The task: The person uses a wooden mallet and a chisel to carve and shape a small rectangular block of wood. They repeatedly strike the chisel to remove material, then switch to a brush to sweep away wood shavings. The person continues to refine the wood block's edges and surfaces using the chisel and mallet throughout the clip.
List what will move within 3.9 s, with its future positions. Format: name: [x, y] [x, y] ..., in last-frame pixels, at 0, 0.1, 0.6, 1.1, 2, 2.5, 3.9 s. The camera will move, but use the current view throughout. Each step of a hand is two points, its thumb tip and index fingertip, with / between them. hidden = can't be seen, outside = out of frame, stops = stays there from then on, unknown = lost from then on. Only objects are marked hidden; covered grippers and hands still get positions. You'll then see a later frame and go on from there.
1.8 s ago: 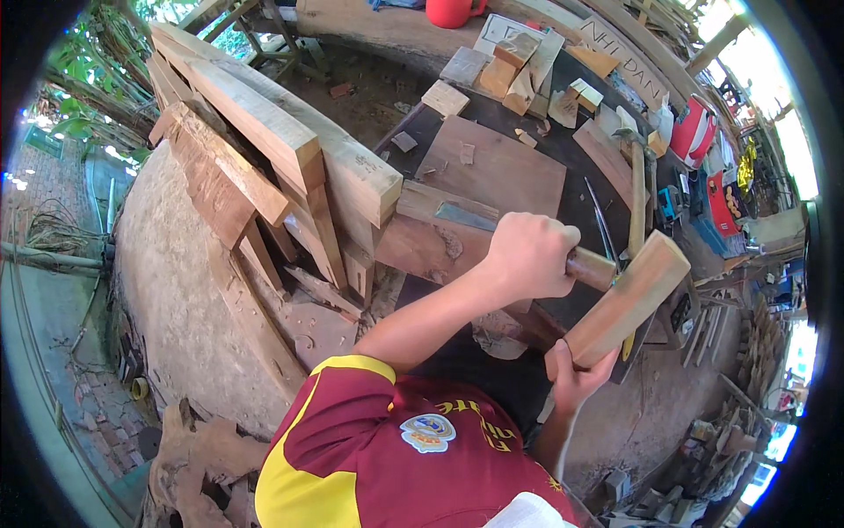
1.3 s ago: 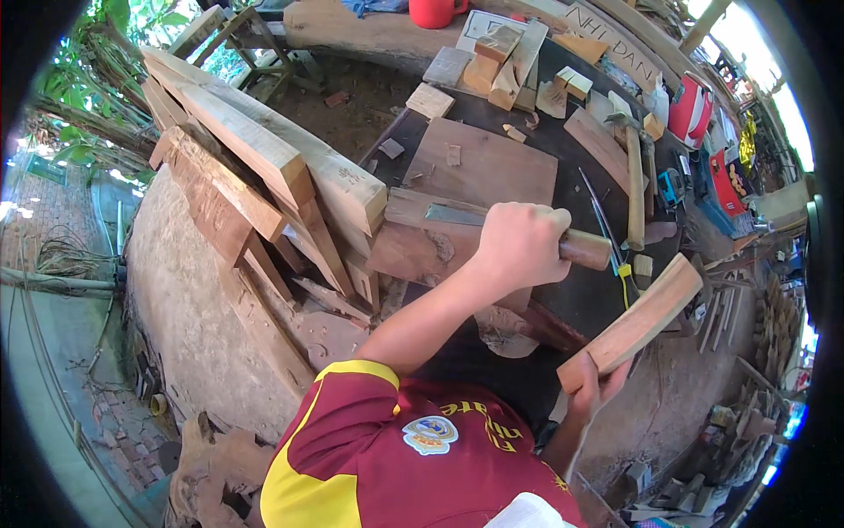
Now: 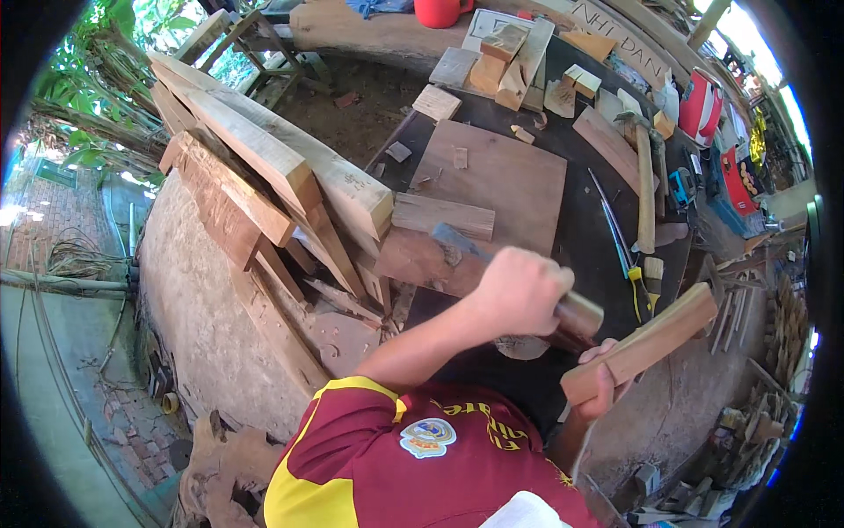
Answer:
wooden-handled chisel: [521, 277] [524, 294] [472, 394] outside [421, 298] [438, 297] [443, 242]
long squared wooden mallet: [641, 346] [631, 348] [640, 318] [598, 316] [659, 348] [658, 336] [659, 337]
small rectangular wood workpiece: [442, 216] [442, 216] [442, 216] [442, 216] [442, 216] [469, 228] [461, 231]
left hand: [549, 306]/[547, 291] [551, 328]/[551, 312] [537, 408]/[563, 391] outside [455, 295]/[454, 236] [476, 294]/[477, 234] [476, 257]/[494, 221]
right hand: [602, 370]/[637, 336] [592, 374]/[628, 341] [586, 354]/[637, 341] [569, 344]/[612, 325] [622, 323]/[667, 319] [616, 314]/[652, 307] [619, 317]/[645, 311]

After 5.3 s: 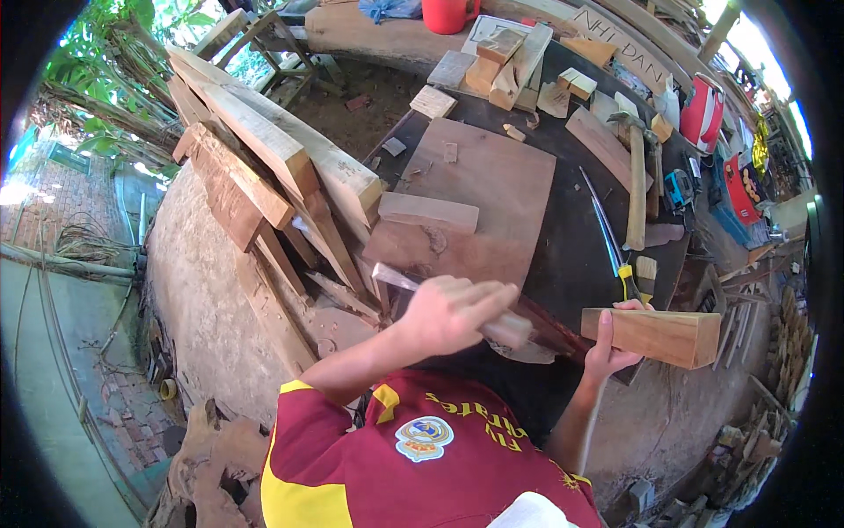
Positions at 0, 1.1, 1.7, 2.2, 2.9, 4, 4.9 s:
wooden-handled chisel: [451, 304] [415, 206] [403, 291] [441, 269] [497, 276] [492, 233] [493, 214]
long squared wooden mallet: [651, 335] [648, 334] [652, 334] [652, 334] [653, 335] [654, 334] [629, 273]
small rectangular wood workpiece: [429, 213] [457, 235] [422, 245] [423, 219] [425, 210] stops
left hand: [480, 321]/[511, 290] [449, 196]/[427, 176] [441, 281]/[447, 251] [468, 270]/[479, 227] [526, 292]/[550, 249] [519, 245]/[511, 231] [526, 227]/[512, 210]
right hand: [609, 312]/[628, 309] [605, 310]/[631, 306] [607, 311]/[636, 306] [607, 312]/[636, 307] [608, 310]/[631, 304] [604, 306]/[632, 301] [582, 322]/[645, 287]

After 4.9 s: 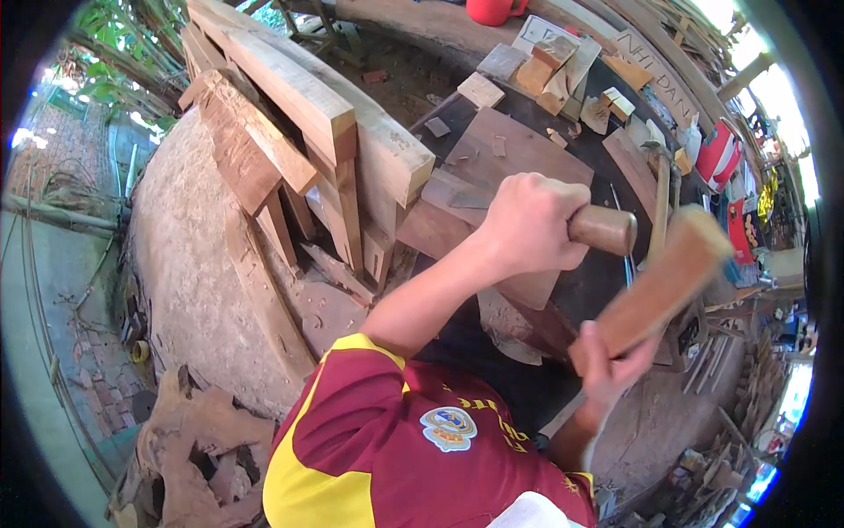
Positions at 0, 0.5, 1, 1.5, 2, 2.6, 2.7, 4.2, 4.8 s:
wooden-handled chisel: [543, 216] [540, 225] [545, 227] [543, 222] [541, 219] [536, 225] [537, 225] [473, 227] [464, 219]
long squared wooden mallet: [651, 293] [677, 362] [675, 397] [708, 384] [663, 289] [674, 380] [666, 377] [641, 413] [629, 389]
small rectangular wood workpiece: [462, 198] [462, 198] [462, 198] [462, 198] [462, 198] [462, 198] [462, 198] [476, 195] [474, 182]
left hand: [573, 235]/[565, 216] [567, 249]/[565, 231] [572, 245]/[567, 229] [572, 242]/[567, 224] [572, 239]/[566, 221] [564, 243]/[558, 227] [565, 244]/[559, 228] [506, 210]/[505, 187] [495, 221]/[511, 188]
right hand: [605, 332]/[662, 308] [625, 359]/[659, 329] [638, 376]/[667, 347] [658, 367]/[713, 388] [604, 335]/[665, 330] [603, 345]/[656, 353] [590, 338]/[648, 340] [600, 395]/[643, 415] [590, 383]/[630, 391]

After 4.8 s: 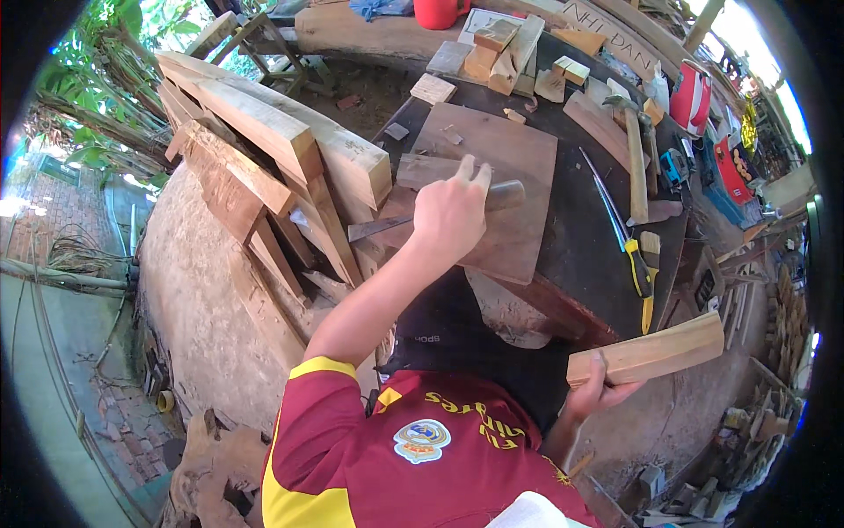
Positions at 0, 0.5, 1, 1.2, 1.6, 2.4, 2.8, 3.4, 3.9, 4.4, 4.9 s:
wooden-handled chisel: [438, 213] [439, 224] [532, 173] [512, 158] [505, 138] [513, 152] [513, 154] [507, 218] [500, 308] [399, 319] [378, 318]
long squared wooden mallet: [646, 354] [649, 346] [657, 345] [668, 346] [736, 327] [702, 221] [684, 191] [675, 234] [596, 253] [612, 262] [612, 262]
left hand: [468, 208]/[478, 172] [477, 213]/[474, 169] [573, 182]/[564, 167] [555, 157]/[541, 148] [541, 139]/[526, 129] [557, 156]/[541, 144] [553, 154]/[542, 144] [540, 244]/[537, 228] [538, 304]/[528, 303] [436, 311]/[438, 301] [407, 309]/[404, 308]
right hand: [603, 355]/[648, 356] [605, 349]/[651, 352] [611, 351]/[655, 349] [624, 349]/[668, 348] [694, 317]/[732, 326] [650, 230]/[704, 219] [626, 221]/[679, 195] [634, 278]/[681, 251] [602, 306]/[621, 261] [611, 360]/[628, 324] outside/[508, 527]

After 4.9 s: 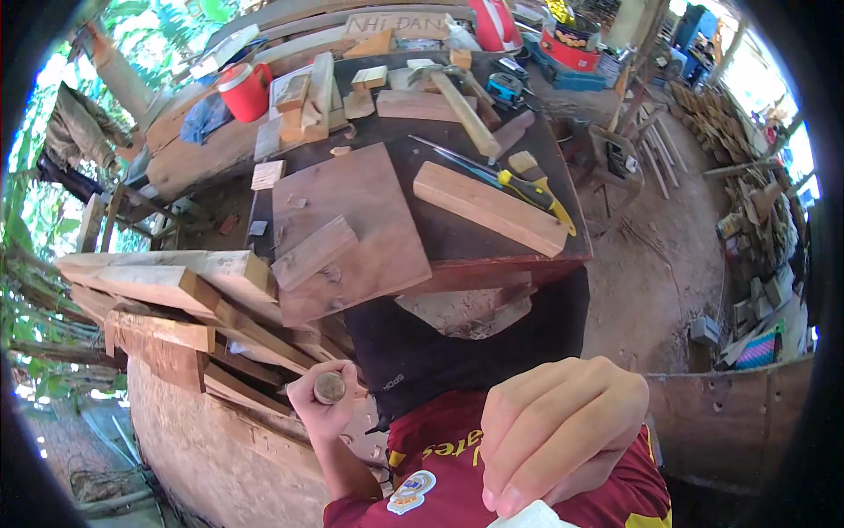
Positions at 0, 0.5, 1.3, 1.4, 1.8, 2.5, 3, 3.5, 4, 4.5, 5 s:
wooden-handled chisel: [330, 389] [346, 354] [276, 365] [279, 345] [299, 292] [277, 317] [286, 307] [246, 340] [252, 381] [302, 341] [422, 302]
small rectangular wood workpiece: [314, 253] [314, 253] [314, 253] [314, 253] [315, 250] [323, 272] [334, 276] [368, 252] [310, 263] stops
left hand: [347, 366]/[345, 368] [361, 336]/[357, 338] [287, 345]/[282, 342] [289, 327]/[280, 312] [306, 282]/[287, 257] [301, 297]/[288, 284] [303, 284]/[290, 281] [265, 309]/[256, 315] [262, 361]/[250, 366] [319, 315]/[310, 314] [464, 294]/[457, 283]
right hand: [522, 513]/[502, 499] [544, 402]/[551, 383] [542, 144]/[545, 121] [558, 151]/[562, 131] [451, 201]/[447, 179] [354, 280]/[347, 252] [374, 290]/[365, 267] [393, 265]/[393, 228] [348, 264]/[334, 234] [482, 220]/[492, 180] [499, 239]/[517, 200]

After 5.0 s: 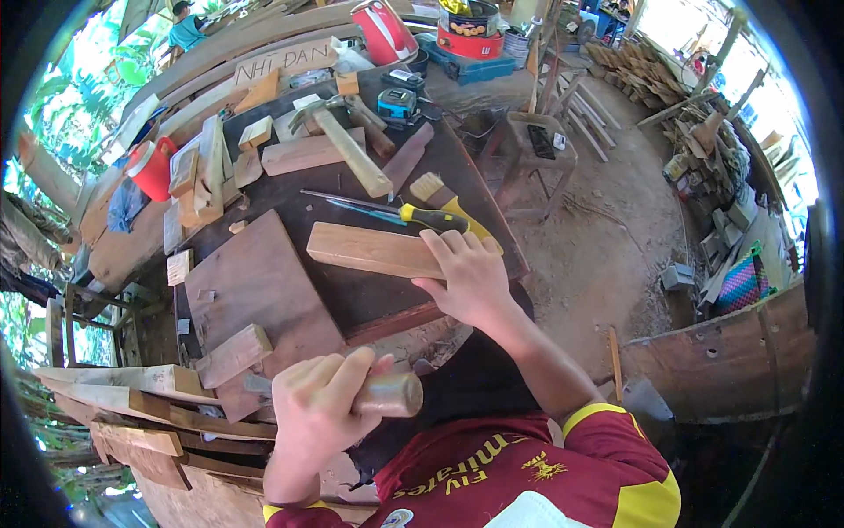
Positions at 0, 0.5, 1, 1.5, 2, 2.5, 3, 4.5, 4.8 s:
wooden-handled chisel: [336, 391] [312, 379] [287, 369] [288, 349] [304, 339] [265, 317] [251, 315] [251, 299] [241, 309]
long squared wooden mallet: [389, 252] [390, 256] [390, 256] [391, 252] [371, 245] [406, 253] [434, 193] [419, 220] [438, 207]
left hand: [381, 369]/[366, 363] [353, 367]/[335, 358] [326, 351]/[310, 348] [315, 337]/[306, 330] [338, 323]/[319, 317] [295, 291]/[275, 285] [278, 289]/[260, 284] [276, 269]/[263, 269] [267, 277]/[254, 278]
right hand: [420, 280]/[429, 233] [423, 269]/[439, 210] [412, 141]/[431, 101] [414, 279]/[415, 225] [423, 272]/[424, 217] [425, 265]/[423, 210] [451, 229]/[466, 197] [395, 285]/[440, 211] [429, 269]/[478, 202]

